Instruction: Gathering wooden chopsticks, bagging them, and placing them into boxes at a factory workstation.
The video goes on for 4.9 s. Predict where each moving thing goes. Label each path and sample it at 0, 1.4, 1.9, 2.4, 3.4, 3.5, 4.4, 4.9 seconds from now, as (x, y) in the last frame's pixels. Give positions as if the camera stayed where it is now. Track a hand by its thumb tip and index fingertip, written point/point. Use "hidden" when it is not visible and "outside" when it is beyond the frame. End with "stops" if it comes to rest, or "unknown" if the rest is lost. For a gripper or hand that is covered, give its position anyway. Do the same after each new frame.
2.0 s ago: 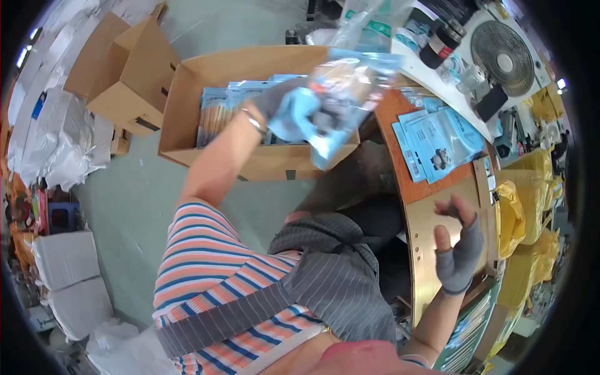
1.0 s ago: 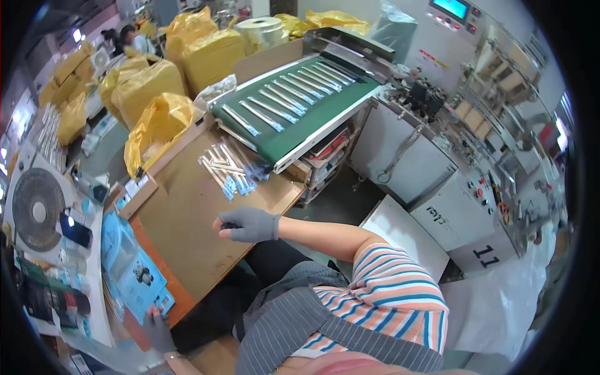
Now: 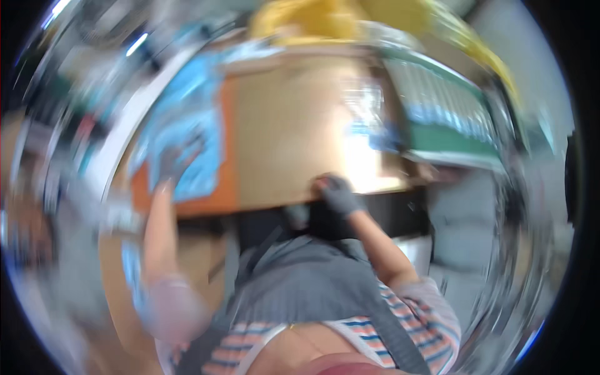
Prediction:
bundle of wrapped chopsticks: (366, 114) (323, 119) (318, 132) (303, 128) (338, 116) (338, 116) (339, 113) (321, 120)
left hand: (200, 149)/(201, 136) (298, 114)/(283, 103) (299, 141)/(275, 132) (287, 151)/(271, 139) (292, 141)/(275, 123) unknown
right hand: (319, 184)/(318, 183) (444, 109)/(458, 115) (430, 132)/(448, 120) (430, 120)/(442, 112) (461, 113)/(474, 124) (461, 113)/(474, 125) (452, 113)/(453, 106) (358, 87)/(372, 94)

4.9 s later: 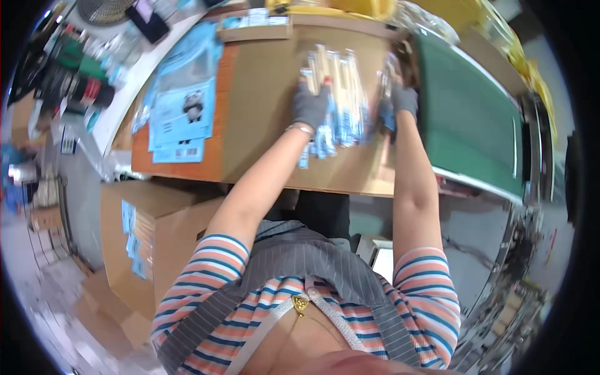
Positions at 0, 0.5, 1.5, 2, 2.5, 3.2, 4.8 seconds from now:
bundle of wrapped chopsticks: (335, 101) (282, 92) (263, 62) (262, 205) (271, 216) (261, 216) (200, 180)
blue panda plastic bag: (186, 89) (186, 89) (186, 89) (186, 89) (183, 92) (224, 105) (203, 192)
left hand: (327, 80)/(311, 82) (281, 72)/(284, 78) (270, 99)/(250, 52) (262, 192)/(282, 179) (183, 121)/(174, 117) (235, 137)/(230, 135) (179, 203)/(204, 206)
right hand: (386, 74)/(402, 86) (282, 76)/(283, 80) (257, 84)/(258, 57) (243, 161)/(246, 116) (274, 169)/(268, 162) (240, 173)/(236, 156) (246, 277)/(222, 254)

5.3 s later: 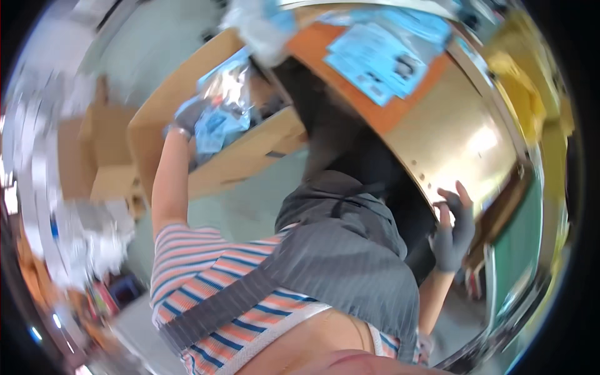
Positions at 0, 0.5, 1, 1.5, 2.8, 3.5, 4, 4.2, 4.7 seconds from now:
blue panda plastic bag: (394, 52) (394, 52) (394, 52) (394, 52) (472, 112) (438, 110) (433, 102) stops
bundle of wrapped chopsticks: hidden hidden hidden hidden (489, 176) (489, 176) (489, 176) (492, 170) (468, 163)
left hand: (218, 97)/(225, 98) (275, 42)/(272, 40) (369, 66)/(360, 52) (369, 62)/(362, 53) (468, 152)/(462, 148) (462, 162)/(475, 148) (452, 169)/(458, 153) (460, 171)/(463, 154) (466, 162)/(463, 148)
right hand: (444, 206)/(456, 181) (445, 183)/(454, 177) (442, 232)/(446, 225) (438, 217)/(442, 210) (491, 139)/(485, 111) (486, 211)/(487, 200) (469, 216)/(480, 213) (482, 176)/(503, 185) (479, 168)/(483, 170)

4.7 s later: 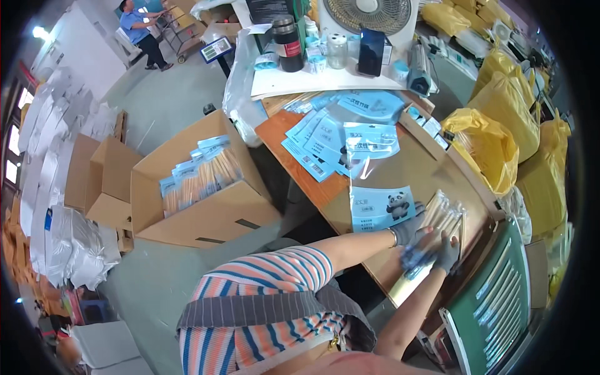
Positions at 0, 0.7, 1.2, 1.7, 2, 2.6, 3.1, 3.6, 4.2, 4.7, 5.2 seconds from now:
bundle of wrapped chopsticks: (433, 230) (414, 216) (416, 215) (416, 215) (414, 217) (411, 213) (411, 215) (411, 215) (430, 220) (427, 229) (428, 255)
left hand: (426, 229)/(424, 215) (412, 215)/(413, 194) (414, 214)/(413, 193) (414, 215)/(415, 195) (412, 217)/(414, 196) (408, 214)/(411, 195) (410, 217)/(413, 195) (409, 217)/(413, 196) (432, 217)/(423, 205) (453, 213)/(444, 208) (422, 274)/(437, 257)
right hand: (444, 233)/(452, 234) (495, 312)/(501, 323) (494, 307)/(501, 318) (498, 315)/(502, 326) (505, 318)/(508, 328) (510, 323)/(511, 334) (511, 323)/(513, 334) (503, 335)/(506, 352) (470, 243)/(479, 234) (450, 208)/(447, 207) (439, 247)/(466, 230)

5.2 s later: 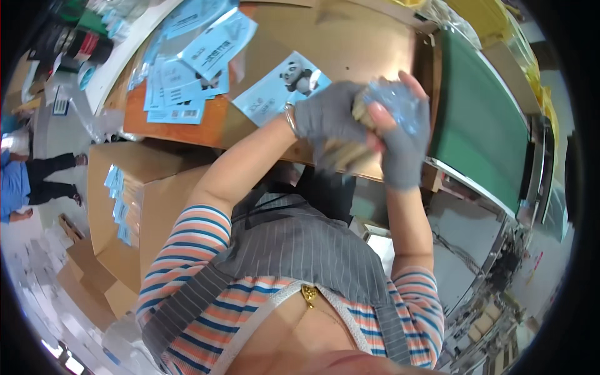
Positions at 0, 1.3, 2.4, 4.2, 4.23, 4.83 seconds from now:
blue panda plastic bag: (250, 70) (255, 91) (280, 162) hidden hidden hidden
bundle of wrapped chopsticks: (370, 122) (304, 198) (290, 205) hidden hidden hidden
large open cardboard box: (141, 208) (141, 208) (141, 208) (147, 209) (147, 209) (126, 202)
left hand: (374, 151)/(383, 120) (275, 133)/(272, 130) (268, 235)/(266, 236) (143, 259)/(147, 250) (145, 259)/(149, 248) (223, 102)/(217, 97)
right hand: (371, 115)/(403, 71) (294, 144)/(280, 121) (311, 222)/(313, 209) (149, 179)/(153, 170) (149, 183)/(153, 170) (354, 140)/(373, 125)

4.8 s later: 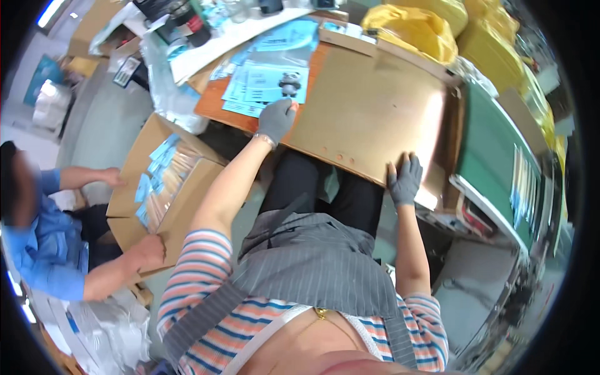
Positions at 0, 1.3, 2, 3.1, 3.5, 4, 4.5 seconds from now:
left hand: (296, 109)/(291, 105) (300, 116)/(295, 111) (318, 130)/(318, 124) (375, 96)/(368, 84) (367, 100)/(356, 85) stops
right hand: (393, 164)/(408, 153) (386, 150)/(402, 143) (378, 162)/(383, 160) (391, 139)/(412, 142) (362, 181)/(400, 166) (360, 184)/(400, 165) (360, 187)/(400, 167)

